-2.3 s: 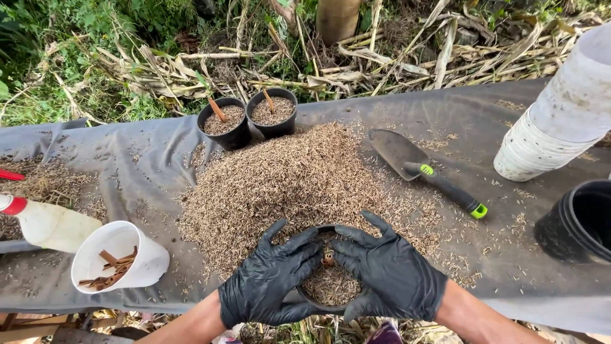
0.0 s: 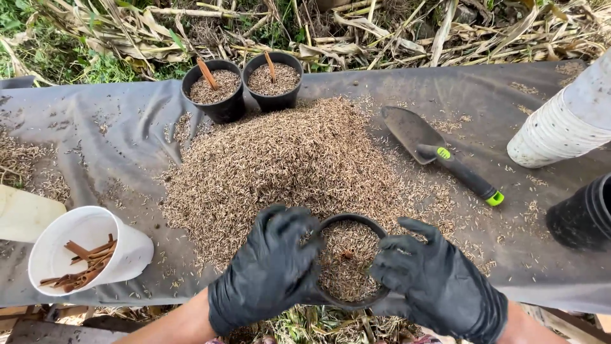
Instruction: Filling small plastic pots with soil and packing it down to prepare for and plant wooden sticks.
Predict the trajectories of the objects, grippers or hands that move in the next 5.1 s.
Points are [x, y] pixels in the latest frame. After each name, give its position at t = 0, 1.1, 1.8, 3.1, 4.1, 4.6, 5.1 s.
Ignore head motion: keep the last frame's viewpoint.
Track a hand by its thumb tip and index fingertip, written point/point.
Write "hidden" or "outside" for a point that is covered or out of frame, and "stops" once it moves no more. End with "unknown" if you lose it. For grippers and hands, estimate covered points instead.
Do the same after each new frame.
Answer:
left hand: [323, 265]/[325, 240] [301, 240]/[320, 201] [211, 81]/[206, 64] [219, 110]/[219, 114] [226, 119]/[233, 113] [225, 127]/[232, 115] [219, 130]/[226, 112]
right hand: [368, 317]/[357, 270] [363, 292]/[361, 271] [344, 256]/[361, 261] [371, 203]/[376, 197] [387, 212]/[390, 205] stops

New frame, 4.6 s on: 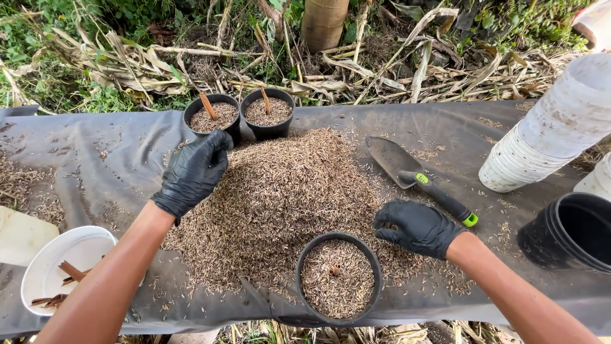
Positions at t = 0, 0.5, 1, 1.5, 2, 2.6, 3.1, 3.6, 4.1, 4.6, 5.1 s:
left hand: [224, 156]/[231, 145] [219, 158]/[226, 143] [226, 156]/[235, 144] [223, 160]/[231, 149] [223, 162]/[230, 152] [222, 158]/[217, 153] [228, 162]/[227, 150] [226, 158]/[226, 154] [207, 170]/[203, 164] [230, 163]/[229, 154] [274, 212]/[265, 211]
right hand: [376, 236]/[379, 229] [375, 235]/[378, 228] [375, 235]/[379, 229] [375, 236]/[378, 229] [376, 236]/[381, 228] [375, 236]/[380, 228] [374, 238]/[381, 228] [375, 238]/[381, 228] [379, 225]/[382, 222] [417, 192]/[424, 169] [424, 186]/[426, 168]

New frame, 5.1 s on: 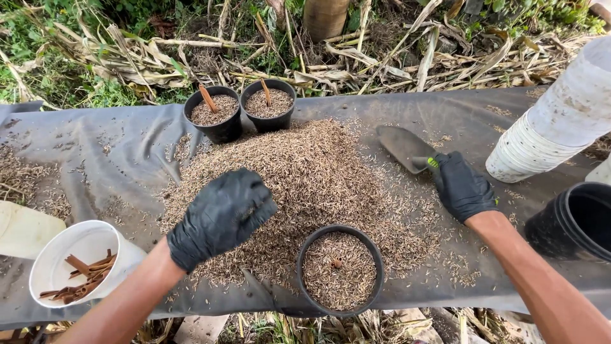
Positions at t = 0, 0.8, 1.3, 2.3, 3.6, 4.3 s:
black plastic pot with soil and stick: [339, 270] [348, 268] [381, 213] [348, 87] [324, 104] [323, 99]
left hand: [275, 205]/[266, 204] [320, 306]/[319, 272] [291, 224]/[295, 185] [254, 178]/[244, 143] [252, 178]/[242, 143] [249, 170]/[238, 135]
right hand: [429, 177]/[431, 158] [368, 247]/[355, 240] [403, 184]/[390, 187] [359, 89]/[363, 90] [341, 99]/[344, 98] [322, 102]/[342, 73]

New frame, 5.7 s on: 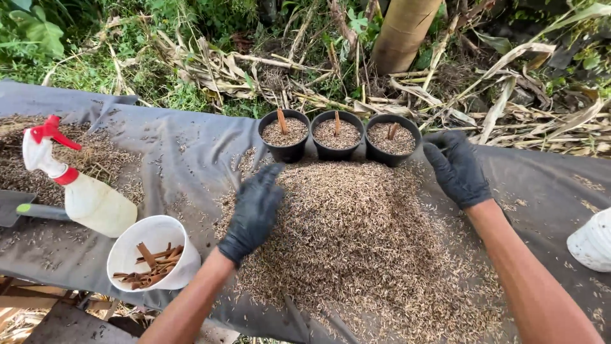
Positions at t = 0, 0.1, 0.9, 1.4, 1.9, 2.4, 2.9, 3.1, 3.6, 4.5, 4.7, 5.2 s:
garden trowel with black and green handle: [502, 212] [502, 212] [502, 212] [502, 212] [502, 212] [502, 212] [502, 212] [502, 212] [502, 212] [502, 212] [502, 212] [507, 235]
left hand: [281, 184]/[283, 164] [259, 171]/[263, 161] [267, 188]/[260, 187] [238, 180]/[242, 185] [270, 214]/[258, 195] [250, 197]/[242, 192] [252, 197]/[264, 185] [279, 205]/[280, 189] [302, 216]/[300, 214] [287, 206]/[288, 206] [285, 205]/[286, 207] [301, 215]/[301, 192]
right hand: [419, 147]/[425, 144] [414, 164]/[418, 175] [410, 239]/[406, 228] [411, 243]/[407, 233] [411, 242]/[407, 234] [412, 238]/[409, 235] [412, 236]/[407, 234] [415, 235]/[411, 233] [413, 233]/[412, 231] [426, 226]/[426, 221] [439, 217]/[442, 211] [474, 231]/[495, 207]

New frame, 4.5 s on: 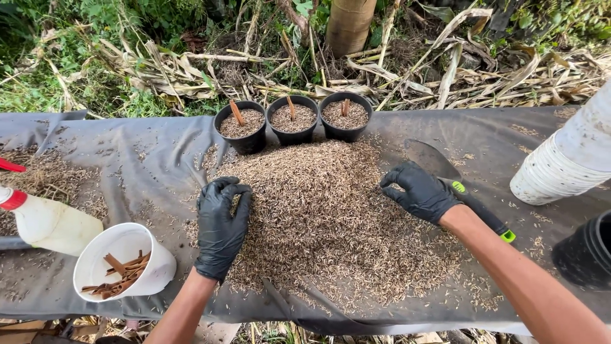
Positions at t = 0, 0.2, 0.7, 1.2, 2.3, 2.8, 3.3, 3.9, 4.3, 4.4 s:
garden trowel with black and green handle: [456, 187] [456, 187] [450, 187] [459, 176] [422, 138] [424, 156] [445, 167] [441, 160] stops
left hand: [247, 193]/[248, 193] [244, 192]/[245, 193] [257, 197]/[256, 177] [265, 204]/[259, 172] [251, 195]/[240, 166] [259, 197]/[250, 168] [259, 193]/[254, 166] [358, 154]/[337, 134] [359, 163]/[336, 150] [358, 159]/[334, 150]
right hand: [384, 192]/[384, 187] [397, 182]/[398, 176] [429, 190]/[445, 165] [450, 192]/[462, 162] [429, 141]/[408, 129] [434, 155]/[409, 145] [446, 168]/[432, 154] [447, 172]/[433, 150] [438, 164]/[434, 142] [426, 160]/[424, 140]

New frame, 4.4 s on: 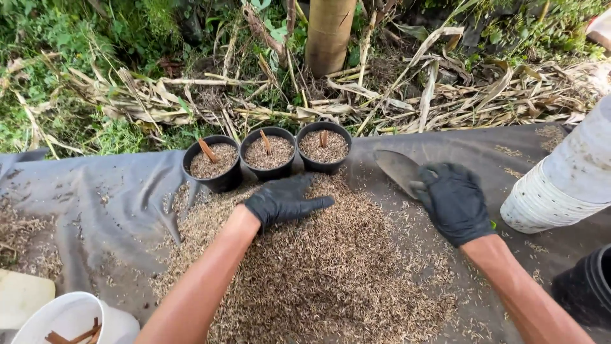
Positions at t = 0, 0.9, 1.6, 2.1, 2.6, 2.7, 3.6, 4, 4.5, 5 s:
left hand: [343, 202]/[317, 185] [351, 171]/[321, 169] [342, 187]/[323, 186] [340, 189]/[309, 188] [346, 183]/[316, 175] [345, 183]/[315, 176] [355, 208]/[328, 197] [279, 191]/[276, 181] [267, 189]/[251, 187] [282, 181]/[261, 184]
right hand: [416, 192]/[412, 170] [349, 181]/[346, 174] [348, 197]/[342, 194] [347, 183]/[345, 181] [348, 189]/[345, 186] [349, 189]/[346, 186] [349, 201]/[339, 195] [328, 192]/[322, 190] [319, 192]/[313, 191] [280, 185]/[281, 184]

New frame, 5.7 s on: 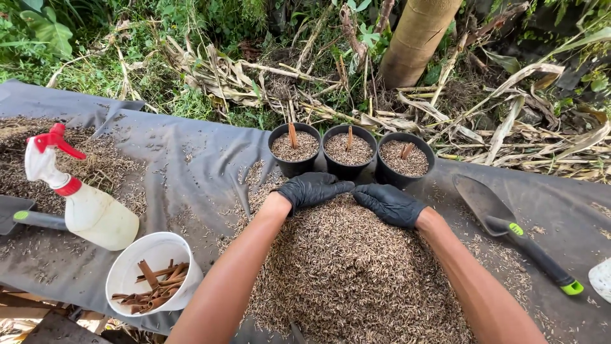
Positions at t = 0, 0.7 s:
left hand: [357, 183]/[343, 189] [327, 187]/[329, 194]
right hand: [353, 199]/[347, 196] [363, 220]/[357, 218]

